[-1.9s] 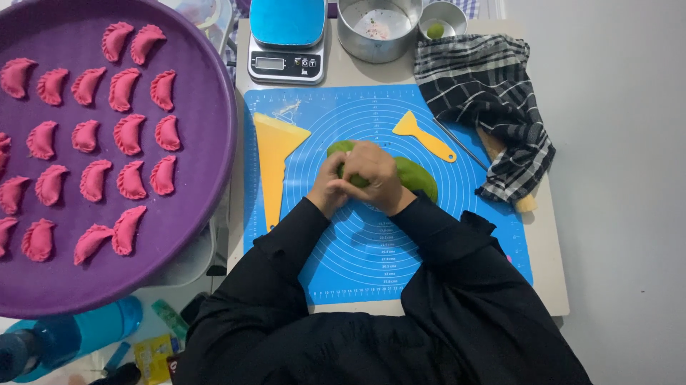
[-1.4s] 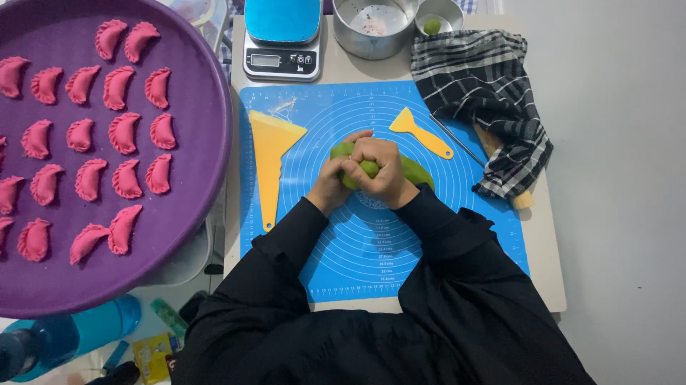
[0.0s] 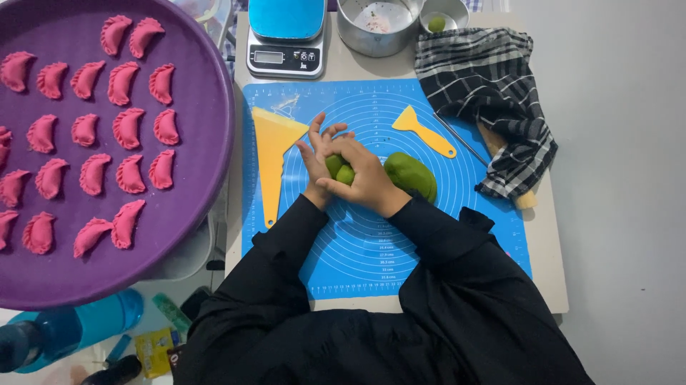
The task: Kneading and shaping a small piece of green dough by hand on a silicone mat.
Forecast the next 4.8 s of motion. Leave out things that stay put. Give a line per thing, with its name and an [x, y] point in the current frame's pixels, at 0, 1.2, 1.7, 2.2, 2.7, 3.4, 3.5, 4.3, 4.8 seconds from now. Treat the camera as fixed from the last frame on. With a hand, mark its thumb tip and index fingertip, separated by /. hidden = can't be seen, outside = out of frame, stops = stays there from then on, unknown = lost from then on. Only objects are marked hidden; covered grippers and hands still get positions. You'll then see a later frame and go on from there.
green dough piece: [341, 169] [356, 149] [352, 151] [357, 163] [362, 154] [349, 160] [348, 161] [352, 162] [368, 173]
left hand: [293, 143]/[323, 115] [350, 141]/[358, 126] [339, 143]/[343, 139] [356, 154]/[347, 164] [341, 156]/[342, 134] [360, 149]/[352, 154] [361, 150]/[353, 159] [346, 159]/[322, 120] [347, 194]/[344, 137]
right hand: [315, 184]/[320, 152] [345, 160]/[352, 139] [339, 155]/[340, 129] [351, 150]/[358, 162] [392, 126]/[372, 144] [372, 131]/[334, 124] [368, 129]/[329, 129] [344, 145]/[327, 146] [364, 149]/[360, 169]

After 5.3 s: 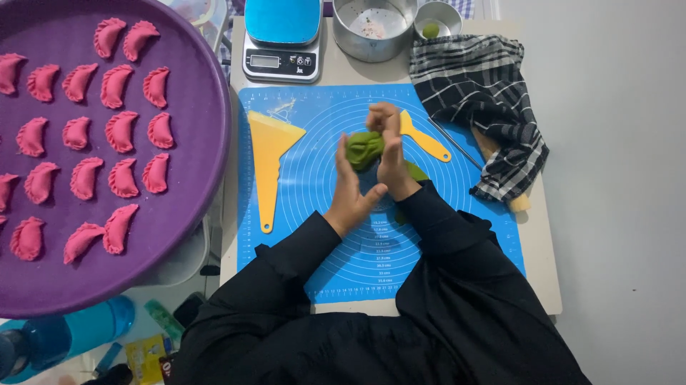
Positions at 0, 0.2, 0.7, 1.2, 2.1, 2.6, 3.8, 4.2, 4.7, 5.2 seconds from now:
green dough piece: [364, 150] [331, 151] [338, 160] [350, 171] [342, 167] [347, 173] [347, 166] [348, 181] [355, 177] [352, 151]
left hand: [387, 188]/[339, 135] [361, 167]/[313, 123] [354, 157]/[344, 140] [372, 173]/[367, 155] [326, 136]/[346, 144] [331, 152]/[351, 135] [316, 163]/[354, 150] [321, 160]/[355, 161] [332, 157]/[355, 173] [337, 159]/[342, 150]
right hand: [403, 146]/[370, 109] [395, 158]/[331, 117] [365, 135]/[340, 113] [371, 145]/[338, 161] [357, 183]/[336, 134] [337, 203]/[328, 156] [342, 172]/[337, 137] [322, 198]/[333, 180] [340, 180]/[352, 182] [340, 162]/[337, 125]

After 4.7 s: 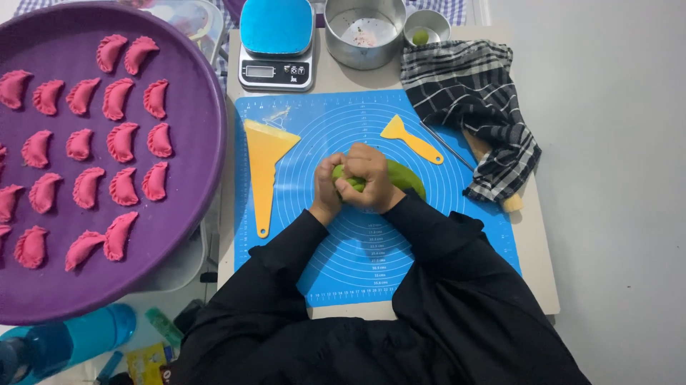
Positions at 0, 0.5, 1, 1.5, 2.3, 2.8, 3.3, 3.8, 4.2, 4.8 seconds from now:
green dough piece: [349, 179] [345, 153] [356, 160] [354, 162] [351, 174] [357, 157] [350, 158] [345, 176] stops
left hand: [327, 160]/[351, 175] [331, 161]/[336, 152] [353, 171]/[352, 165] [332, 154]/[345, 157] [327, 149]/[343, 159] [377, 181]/[333, 141] [361, 172]/[344, 135] [343, 160]/[348, 168] [355, 169]/[353, 166] [334, 169]/[312, 139]
right hand: [334, 182]/[346, 183] [333, 163]/[330, 128] [361, 126]/[361, 157] [373, 152]/[351, 145] [362, 142]/[358, 170] [375, 130]/[371, 156] [354, 139]/[357, 144] [351, 187]/[319, 171] [369, 155]/[329, 128] [354, 148]/[320, 162]

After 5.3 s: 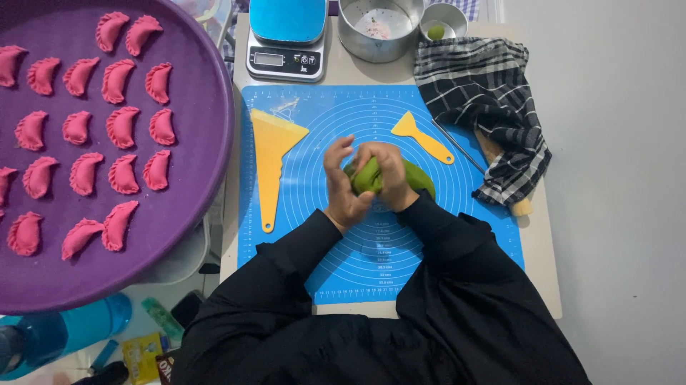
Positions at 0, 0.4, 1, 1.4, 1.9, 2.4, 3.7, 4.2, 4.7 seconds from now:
green dough piece: [367, 175] [367, 153] [328, 146] [329, 150] [327, 148] [351, 151] [366, 170] [362, 158] [340, 152]
left hand: [375, 193]/[352, 147] [397, 186]/[354, 137] [341, 145]/[325, 116] [342, 151]/[330, 125] [332, 133]/[311, 115] [352, 154]/[343, 121] [397, 180]/[381, 145] [379, 156]/[361, 161] [315, 140]/[330, 110]
right hand: [378, 149]/[358, 169] [395, 129]/[359, 118] [335, 156]/[330, 126] [332, 171]/[331, 150] [329, 169]/[344, 121] [354, 172]/[347, 117] [393, 122]/[369, 106] [410, 131]/[382, 114] [327, 165]/[333, 124]

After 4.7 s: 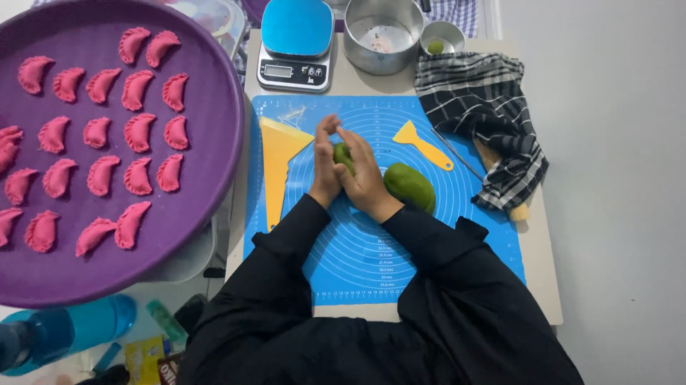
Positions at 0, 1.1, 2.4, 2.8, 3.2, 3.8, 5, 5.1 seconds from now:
green dough piece: [344, 158] [365, 154] [367, 171] [362, 171] [364, 172] [367, 177] [360, 152] [361, 153]
left hand: [321, 146]/[335, 119] [379, 158]/[354, 132] [365, 163]/[366, 164] [366, 162]/[366, 163] [375, 180]/[364, 137] [349, 184]/[332, 128] [356, 152]/[356, 135] [354, 152]/[356, 135]
right hand: [332, 170]/[338, 132] [410, 138]/[366, 130] [385, 148]/[350, 130] [369, 147]/[345, 121] [382, 147]/[351, 119] [402, 147]/[356, 171] [342, 143]/[344, 120] [344, 143]/[346, 121]

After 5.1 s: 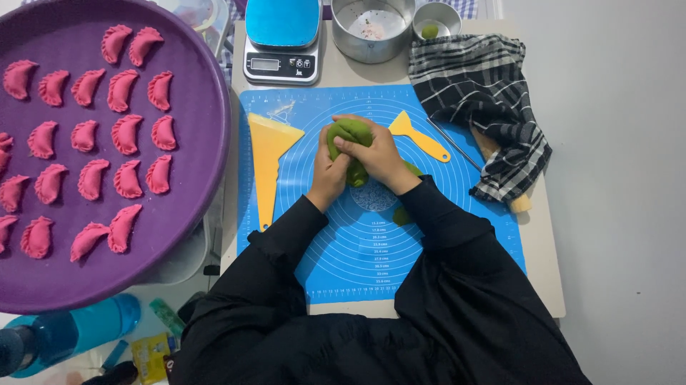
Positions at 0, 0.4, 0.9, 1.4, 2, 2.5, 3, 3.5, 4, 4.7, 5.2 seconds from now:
green dough piece: [350, 148] [347, 149] [357, 149] [329, 126] [329, 120] [336, 132] [337, 151] [353, 169] [352, 169] [371, 160] [360, 162]
left hand: [344, 147]/[345, 129] [351, 146]/[344, 124] [374, 163]/[354, 125] [326, 127]/[336, 114] [295, 130]/[326, 108] [344, 142]/[322, 105] [356, 152]/[329, 123] [351, 147]/[353, 157] [341, 158]/[327, 114] [379, 186]/[355, 126] [390, 176]/[369, 135]
right hand: [332, 138]/[334, 115] [336, 144]/[347, 98] [343, 135]/[339, 122] [328, 175]/[348, 86] [328, 154]/[321, 130] [345, 142]/[339, 129] [363, 140]/[348, 94] [374, 130]/[318, 117] [370, 137]/[328, 116] [395, 126]/[364, 152] [394, 130]/[367, 102]

